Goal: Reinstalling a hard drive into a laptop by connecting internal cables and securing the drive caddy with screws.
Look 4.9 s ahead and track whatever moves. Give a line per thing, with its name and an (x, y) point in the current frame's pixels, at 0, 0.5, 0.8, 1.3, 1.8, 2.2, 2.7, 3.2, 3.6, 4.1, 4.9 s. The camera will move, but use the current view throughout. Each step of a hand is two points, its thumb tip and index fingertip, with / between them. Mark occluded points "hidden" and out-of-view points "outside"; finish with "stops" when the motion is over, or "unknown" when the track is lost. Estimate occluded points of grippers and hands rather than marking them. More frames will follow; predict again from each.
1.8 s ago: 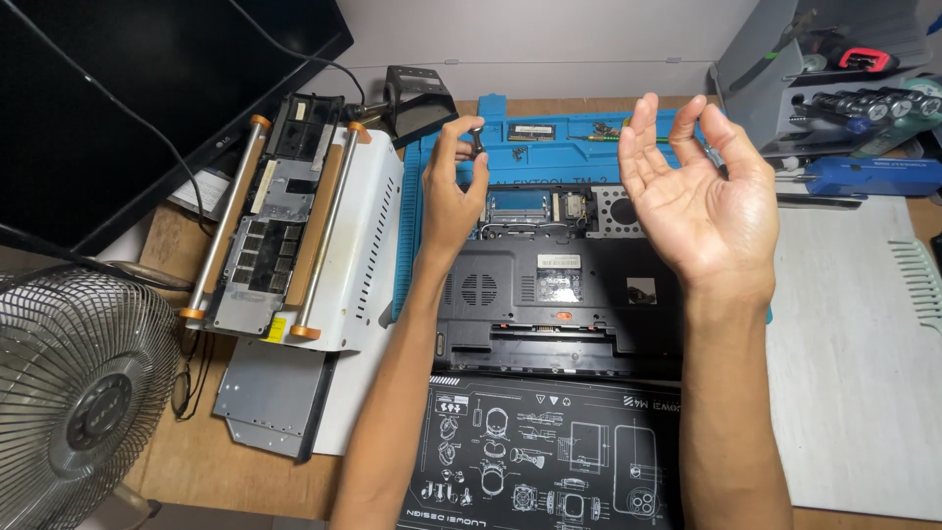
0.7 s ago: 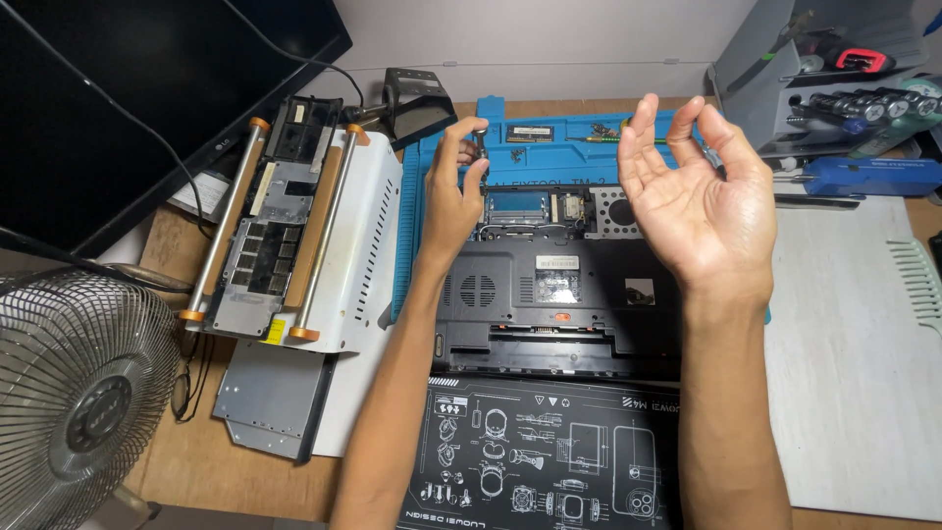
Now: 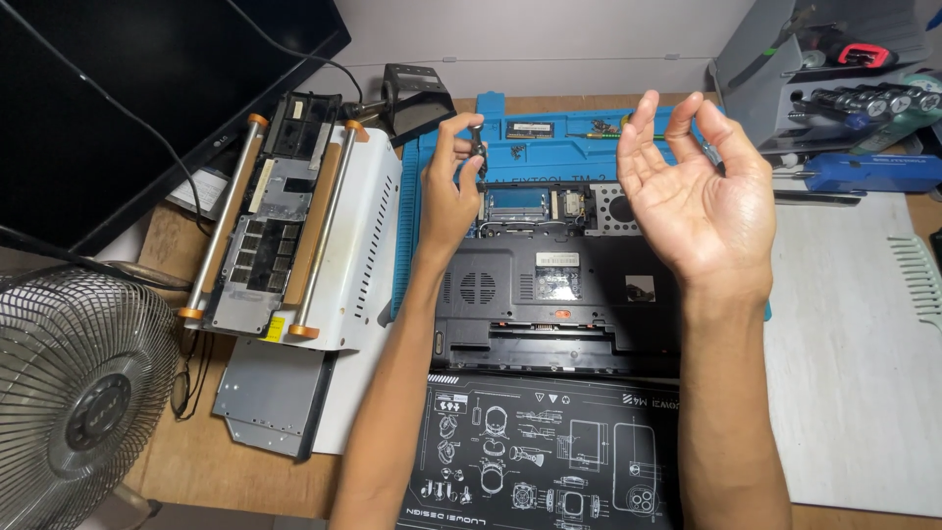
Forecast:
left hand: (475, 158)/(481, 121) (473, 155)/(476, 122) (490, 154)/(481, 122) (493, 155)/(480, 125) (482, 156)/(479, 124) (481, 149)/(474, 118) (486, 149)/(478, 116) (485, 153)/(480, 119) (492, 153)/(480, 117) (486, 153)/(482, 118) (496, 156)/(485, 116)
right hand: (703, 109)/(698, 108) (705, 108)/(699, 107) (705, 108)/(700, 107) (705, 109)/(699, 107) (691, 121)/(670, 110) (643, 131)/(615, 119) (522, 214)/(523, 168) (517, 241)/(523, 198) stops

